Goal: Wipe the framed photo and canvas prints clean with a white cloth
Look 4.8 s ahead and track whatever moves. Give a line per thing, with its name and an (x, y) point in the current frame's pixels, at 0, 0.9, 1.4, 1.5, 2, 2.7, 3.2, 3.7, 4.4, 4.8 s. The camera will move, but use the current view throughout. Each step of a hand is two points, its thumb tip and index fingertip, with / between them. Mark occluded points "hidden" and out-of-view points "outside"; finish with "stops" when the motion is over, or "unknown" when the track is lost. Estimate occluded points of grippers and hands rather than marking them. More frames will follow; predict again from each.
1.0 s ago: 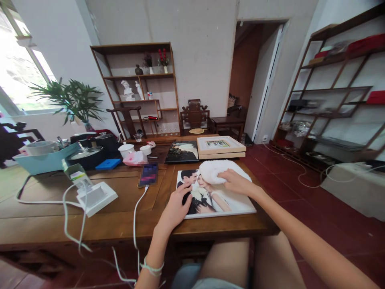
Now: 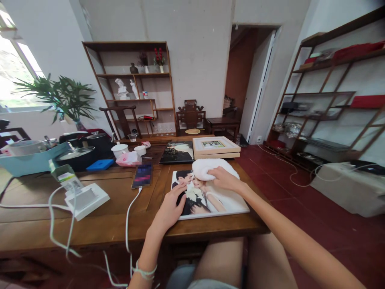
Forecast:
fluffy white cloth: (212, 169) (215, 174) (224, 197) (227, 208) (210, 172) (219, 202) (212, 180) (215, 202) (190, 171) (218, 168)
left hand: (186, 195)/(191, 188) (186, 196)/(191, 188) (186, 196)/(192, 188) (186, 196)/(192, 188) (186, 196)/(191, 189) (186, 196)/(191, 187) (184, 190)/(183, 177) (187, 192)/(189, 181) (188, 194)/(192, 189) (188, 194)/(192, 189)
right hand: (218, 181)/(208, 183) (219, 187)/(206, 185) (236, 223)/(214, 221) (244, 237)/(219, 237) (213, 186)/(198, 185) (239, 227)/(217, 229) (215, 197)/(199, 193) (238, 219)/(222, 227) (194, 182)/(185, 185) (220, 177)/(210, 178)

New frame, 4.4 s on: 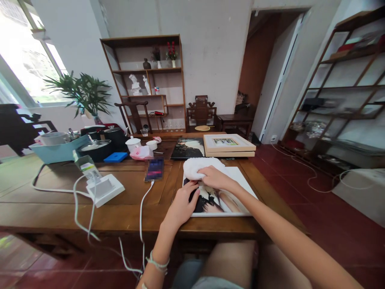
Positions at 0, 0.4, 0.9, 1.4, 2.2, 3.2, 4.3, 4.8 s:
fluffy white cloth: (202, 168) (232, 166) (241, 198) (228, 168) (248, 213) (241, 191) (233, 182) (225, 184)
right hand: (206, 179)/(196, 181) (234, 176)/(222, 176) (252, 224)/(229, 220) (236, 179)/(226, 181) (274, 247)/(244, 241) (253, 213)/(233, 209) (235, 199)/(221, 195) (226, 200)/(211, 197)

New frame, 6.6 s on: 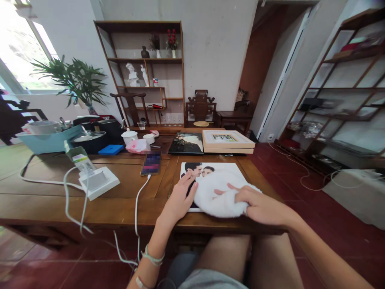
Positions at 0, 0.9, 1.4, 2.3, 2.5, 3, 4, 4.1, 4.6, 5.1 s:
fluffy white cloth: (224, 195) (216, 162) (245, 186) (232, 165) (240, 192) (228, 172) (234, 188) (228, 175) (229, 169) (226, 181)
right hand: (248, 210)/(233, 215) (220, 170)/(213, 174) (252, 207)/(234, 203) (236, 177)/(226, 180) (254, 215)/(234, 214) (237, 186)/(227, 188) (245, 208)/(228, 207) (235, 192)/(221, 191) (229, 185)/(216, 183) (231, 200)/(215, 195)

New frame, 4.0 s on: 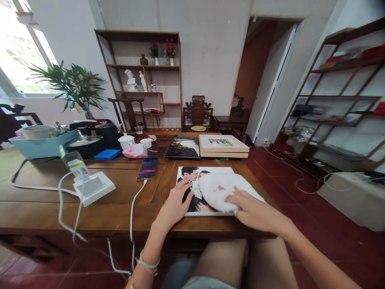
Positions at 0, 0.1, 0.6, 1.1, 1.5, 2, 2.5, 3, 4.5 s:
fluffy white cloth: (229, 192) (223, 179) (224, 174) (221, 185) (213, 167) (226, 211) (215, 170) (219, 207) (234, 174)
left hand: (193, 193)/(195, 185) (193, 193)/(195, 185) (192, 192)/(195, 185) (192, 192)/(196, 185) (192, 192)/(196, 185) (192, 191)/(196, 184) (190, 187)/(194, 175) (192, 187)/(196, 176) (193, 190)/(198, 184)
right hand: (240, 211)/(223, 210) (230, 195)/(216, 195) (224, 189)/(212, 187) (226, 204)/(211, 199) (214, 179)/(206, 182) (234, 241)/(216, 237) (214, 183)/(205, 185) (247, 226)/(232, 234) (238, 187)/(228, 188)

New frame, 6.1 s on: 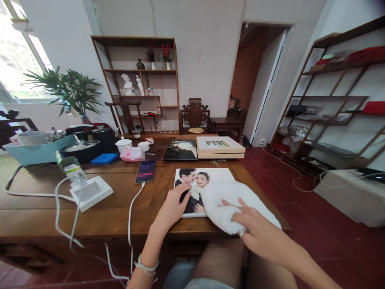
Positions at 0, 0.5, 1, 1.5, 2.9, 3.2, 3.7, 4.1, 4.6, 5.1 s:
fluffy white cloth: (236, 207) (218, 165) (233, 206) (213, 170) (214, 176) (211, 204) (229, 178) (189, 168) (218, 165) (234, 194)
left hand: (191, 193)/(196, 188) (190, 193)/(196, 187) (191, 193)/(195, 187) (191, 193)/(195, 187) (189, 190)/(191, 175) (187, 188)/(188, 176) (191, 193)/(195, 185) stops
right hand: (248, 235)/(230, 235) (217, 176)/(209, 176) (234, 233)/(217, 228) (213, 182)/(203, 182) (208, 187)/(201, 185) (228, 224)/(211, 233) (231, 183)/(225, 186) (191, 178)/(185, 182) (222, 174)/(217, 178) (244, 213)/(230, 215)

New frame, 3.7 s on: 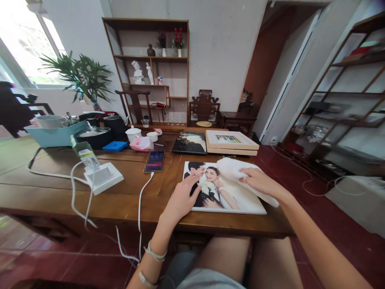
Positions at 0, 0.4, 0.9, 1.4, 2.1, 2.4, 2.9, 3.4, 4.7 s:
fluffy white cloth: (242, 174) (200, 160) (230, 160) (248, 191) (235, 163) (239, 173) (238, 191) (223, 165) (238, 200)
right hand: (244, 180)/(237, 183) (202, 171)/(195, 175) (233, 169)/(227, 173) (258, 212)/(242, 213) (239, 169)/(232, 172) (244, 188)/(234, 189) (242, 210)/(230, 210) (222, 179)/(210, 177) (237, 225)/(218, 217)

